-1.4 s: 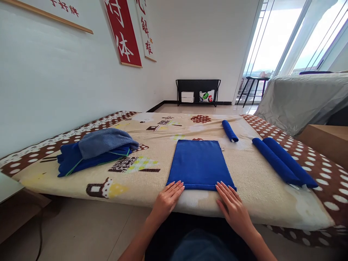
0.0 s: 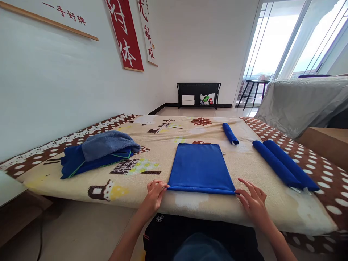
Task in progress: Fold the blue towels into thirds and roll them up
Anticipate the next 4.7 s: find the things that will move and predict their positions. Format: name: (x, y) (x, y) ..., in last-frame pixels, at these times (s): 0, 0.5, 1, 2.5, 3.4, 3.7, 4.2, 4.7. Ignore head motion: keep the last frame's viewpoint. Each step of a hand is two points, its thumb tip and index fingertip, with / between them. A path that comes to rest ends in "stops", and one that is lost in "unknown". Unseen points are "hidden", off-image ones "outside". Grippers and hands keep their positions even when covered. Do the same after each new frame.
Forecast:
left hand: (164, 189)/(169, 188) (164, 190)/(169, 188) (188, 193)/(197, 190) (179, 194)/(185, 182) (165, 189)/(169, 188) (163, 193)/(167, 193) (166, 190)/(172, 186) (182, 197)/(190, 186)
right hand: (239, 196)/(236, 193) (236, 193)/(235, 194) (215, 198)/(207, 193) (224, 195)/(222, 182) (235, 193)/(233, 190) (240, 198)/(236, 196) (235, 192)/(231, 189) (220, 199)/(213, 189)

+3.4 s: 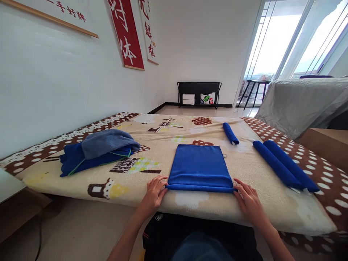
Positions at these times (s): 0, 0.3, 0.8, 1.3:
left hand: (165, 188)/(169, 187) (163, 192)/(167, 192) (166, 189)/(172, 185) (182, 196)/(190, 186)
right hand: (235, 193)/(233, 190) (240, 198)/(236, 196) (235, 192)/(231, 189) (219, 198)/(213, 188)

